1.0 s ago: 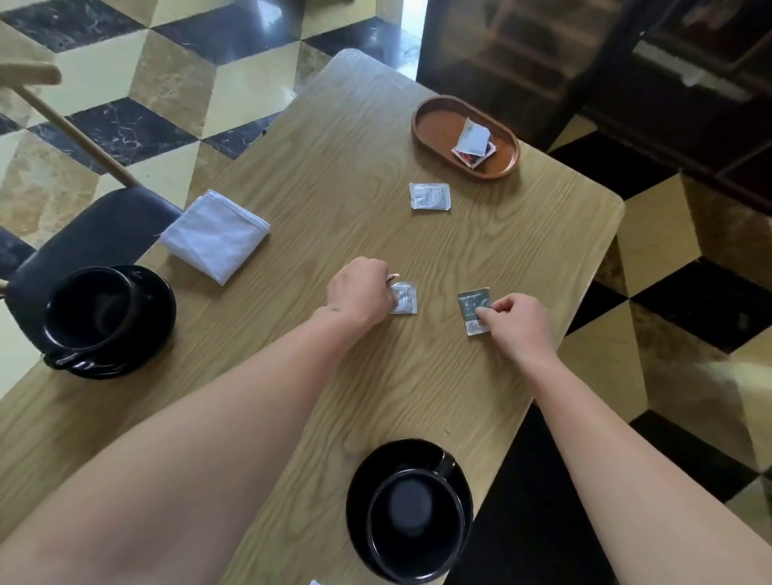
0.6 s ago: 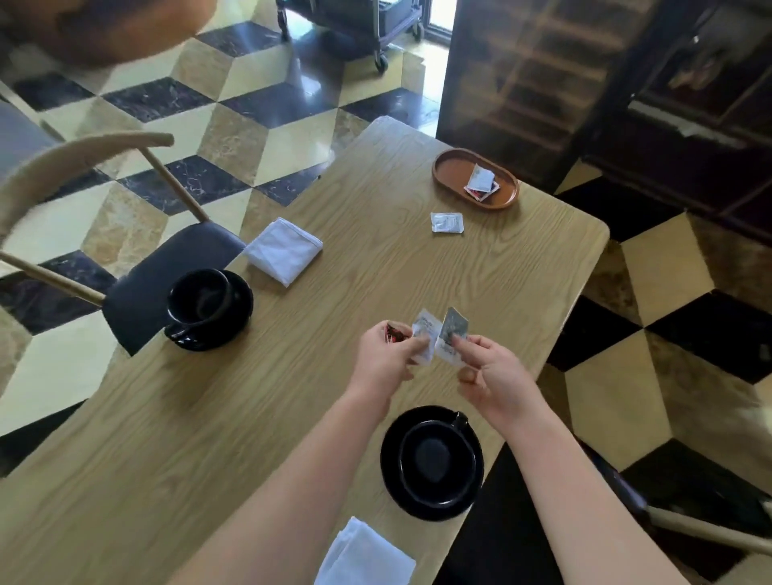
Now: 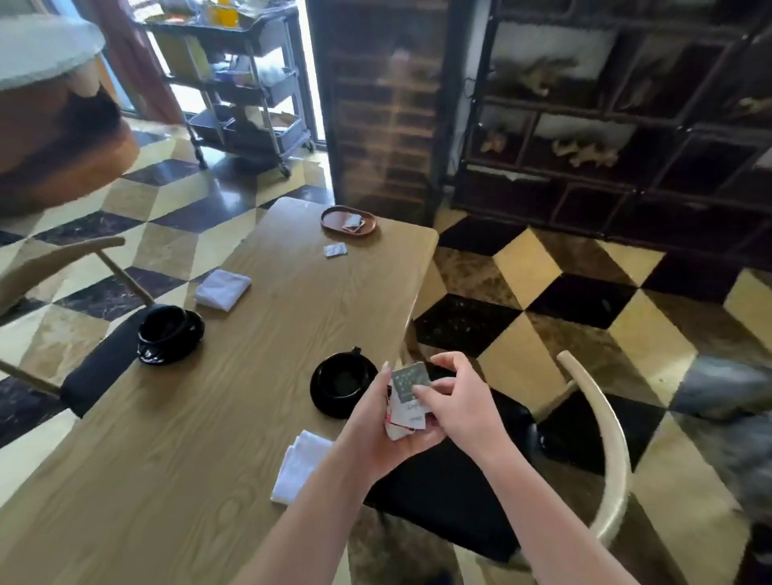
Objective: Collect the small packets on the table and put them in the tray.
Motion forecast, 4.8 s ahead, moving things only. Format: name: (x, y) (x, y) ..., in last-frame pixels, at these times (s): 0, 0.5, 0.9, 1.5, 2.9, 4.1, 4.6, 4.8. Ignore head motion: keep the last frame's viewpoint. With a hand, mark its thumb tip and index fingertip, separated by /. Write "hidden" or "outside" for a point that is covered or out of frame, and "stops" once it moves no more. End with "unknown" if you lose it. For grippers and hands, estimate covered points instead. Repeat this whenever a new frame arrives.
green and white packet: (410, 388) (771, 452) outside (742, 287) (453, 191) (347, 211) (335, 204) (334, 210)
small white packet: (335, 250) (335, 250) (335, 250) (335, 250) (335, 250) (328, 230) (333, 208) (338, 215)
left hand: (396, 366)/(432, 384) outside outside (753, 281)/(740, 288) (447, 192)/(449, 194) (328, 230)/(327, 233) (336, 211)/(335, 208) (342, 218)/(341, 217)
right hand: (414, 386)/(428, 364) (766, 479)/(750, 408) outside (746, 299)/(728, 278) (453, 191)/(452, 194) (350, 209)/(351, 213) (332, 201)/(333, 206) (330, 207)/(329, 208)

